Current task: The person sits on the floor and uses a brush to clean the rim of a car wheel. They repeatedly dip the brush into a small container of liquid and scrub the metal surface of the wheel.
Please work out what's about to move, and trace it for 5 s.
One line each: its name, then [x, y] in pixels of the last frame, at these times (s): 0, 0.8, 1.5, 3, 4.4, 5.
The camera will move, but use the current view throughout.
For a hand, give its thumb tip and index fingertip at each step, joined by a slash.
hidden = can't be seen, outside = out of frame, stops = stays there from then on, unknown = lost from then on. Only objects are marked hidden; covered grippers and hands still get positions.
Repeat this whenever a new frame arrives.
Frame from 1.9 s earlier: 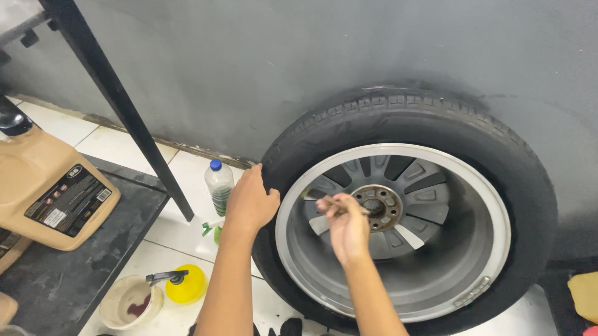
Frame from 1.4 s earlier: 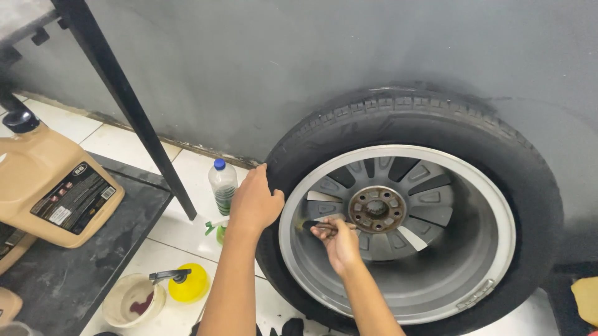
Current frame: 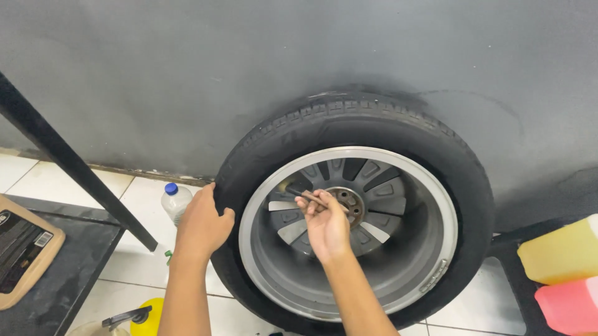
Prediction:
small wooden-handled brush: [308, 196] [325, 185] [335, 190] [427, 216] [430, 224] [421, 223]
left hand: [224, 212]/[211, 186] [226, 214]/[211, 188] [226, 215]/[211, 188] [227, 216]/[209, 189] [245, 208]/[251, 194] [245, 211]/[250, 195]
right hand: [322, 193]/[316, 193] [345, 188]/[340, 185] [332, 189]/[321, 192] [425, 213]/[416, 211] [430, 224]/[420, 222] [417, 230]/[412, 215]

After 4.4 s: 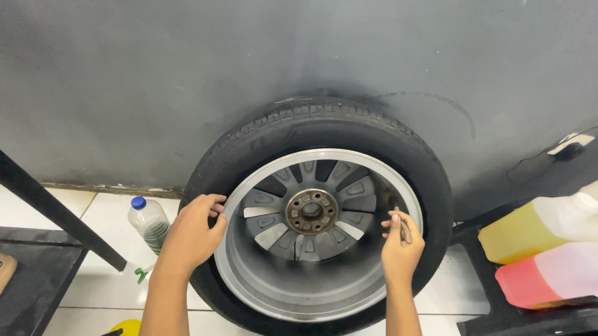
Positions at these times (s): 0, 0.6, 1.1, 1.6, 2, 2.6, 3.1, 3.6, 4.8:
small wooden-handled brush: [397, 217] [390, 217] [379, 240] [378, 251] [389, 220] [382, 255] [372, 264] [365, 270] [291, 278]
left hand: [220, 215]/[225, 201] [219, 218]/[224, 201] [224, 217]/[227, 200] [224, 216]/[227, 201] [224, 217]/[226, 201] [223, 219]/[226, 212] [221, 221]/[225, 221] [219, 223]/[223, 221] [201, 248]/[172, 224]
right hand: [398, 216]/[388, 215] [386, 223]/[381, 210] [368, 253]/[368, 258] [365, 268]/[365, 269] [382, 238]/[379, 238] [376, 272]/[377, 270] [370, 277]/[373, 282] [363, 289]/[362, 287] [289, 284]/[294, 289]

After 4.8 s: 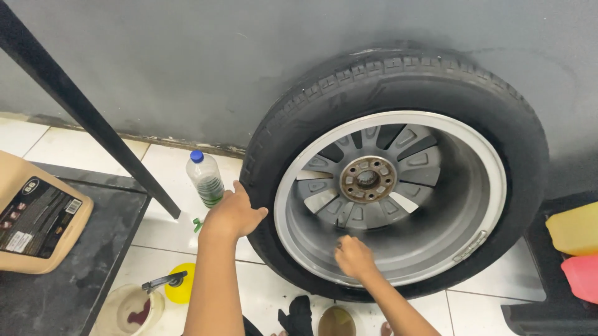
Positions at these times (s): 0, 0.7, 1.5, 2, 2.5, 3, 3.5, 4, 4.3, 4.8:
small wooden-handled brush: [340, 244] [316, 216] [330, 186] [318, 194] [316, 241] [315, 208] [314, 220] [325, 255] [321, 247] [322, 250]
left hand: [263, 208]/[233, 181] [261, 211]/[234, 187] [261, 212]/[233, 187] [262, 211]/[234, 186] [263, 209]/[232, 182] [261, 210]/[232, 181] [262, 210]/[232, 181] [262, 209]/[232, 181] [263, 210]/[232, 181] [271, 218]/[250, 221]
right hand: [339, 249]/[342, 255] [318, 215]/[310, 217] [347, 192]/[341, 189] [334, 194]/[325, 192] [321, 235]/[313, 242] [327, 209]/[322, 210] [324, 222]/[319, 224] [320, 255]/[321, 264] [328, 244]/[322, 252] [325, 253]/[321, 257]

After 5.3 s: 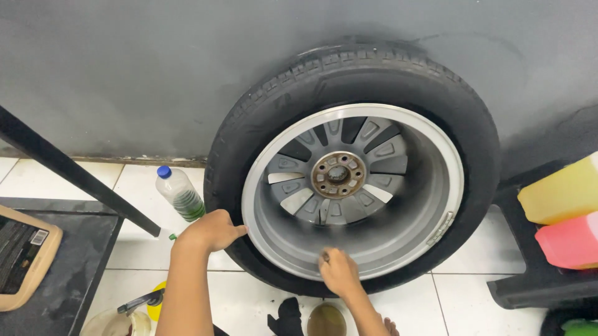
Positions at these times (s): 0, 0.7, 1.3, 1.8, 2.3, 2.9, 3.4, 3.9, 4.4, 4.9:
small wooden-handled brush: [325, 256] [330, 256] [349, 245] [382, 228] [387, 217] [342, 230] [344, 225] [348, 223] [309, 226] [306, 229]
left hand: [246, 227]/[224, 239] [263, 234]/[241, 242] [300, 268]/[288, 268] [324, 325]/[334, 283] [325, 325]/[336, 281] [332, 317]/[335, 282] [338, 310]/[335, 284] [339, 301]/[337, 284] [334, 295]/[334, 288] [338, 295]/[338, 289]
right hand: [324, 261]/[324, 266] [330, 259]/[325, 266] [348, 244]/[345, 255] [366, 241]/[369, 241] [377, 232]/[375, 233] [341, 231]/[343, 237] [343, 227]/[343, 233] [344, 226]/[343, 233] [310, 228]/[303, 231] [303, 233]/[300, 235]

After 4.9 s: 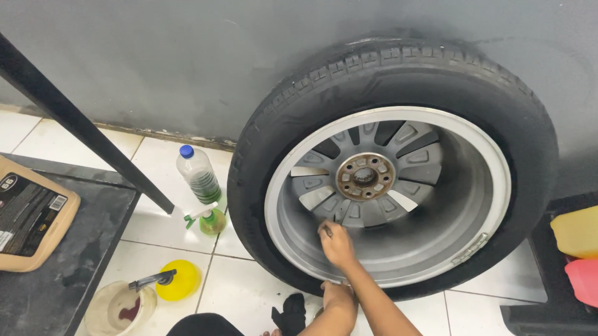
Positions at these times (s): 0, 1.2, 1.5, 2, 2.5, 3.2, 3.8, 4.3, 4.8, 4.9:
small wooden-handled brush: [326, 229] [360, 231] [324, 224] [365, 236] [365, 233] [367, 228] [362, 232] [341, 221] [341, 225] [342, 229]
left hand: [350, 300]/[350, 293] [350, 305]/[348, 287] [351, 301]/[352, 295] [352, 313]/[351, 293] [350, 305]/[350, 290] [350, 309]/[349, 290] [351, 304]/[350, 293] [351, 305]/[351, 291] [351, 307]/[350, 293] [352, 311]/[350, 294]
right hand: [323, 232]/[319, 234] [359, 236]/[352, 234] [324, 225]/[317, 227] [364, 238]/[360, 241] [365, 235]/[360, 236] [365, 232]/[357, 231] [361, 235]/[354, 233] [341, 223]/[334, 225] [339, 227]/[334, 231] [342, 233]/[336, 235]

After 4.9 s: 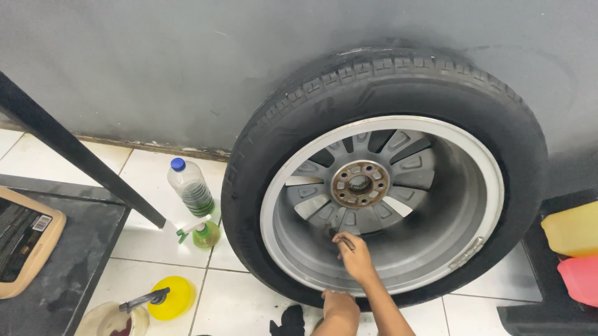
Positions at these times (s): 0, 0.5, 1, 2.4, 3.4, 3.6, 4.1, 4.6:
small wooden-handled brush: [339, 237] [349, 240] [365, 241] [412, 217] [355, 230] [322, 222] [304, 225] [314, 218]
left hand: [352, 321]/[350, 303] [353, 310]/[350, 302] [353, 316]/[350, 302] [349, 321]/[348, 302] [350, 311]/[348, 300] [344, 311]/[344, 299] [338, 314]/[344, 304] [336, 314]/[344, 303]
right hand: [340, 242]/[334, 244] [349, 249]/[343, 246] [366, 247]/[358, 247] [409, 223]/[403, 218] [359, 237]/[349, 235] [322, 232]/[319, 216] [301, 227]/[298, 219] [313, 228]/[311, 216]

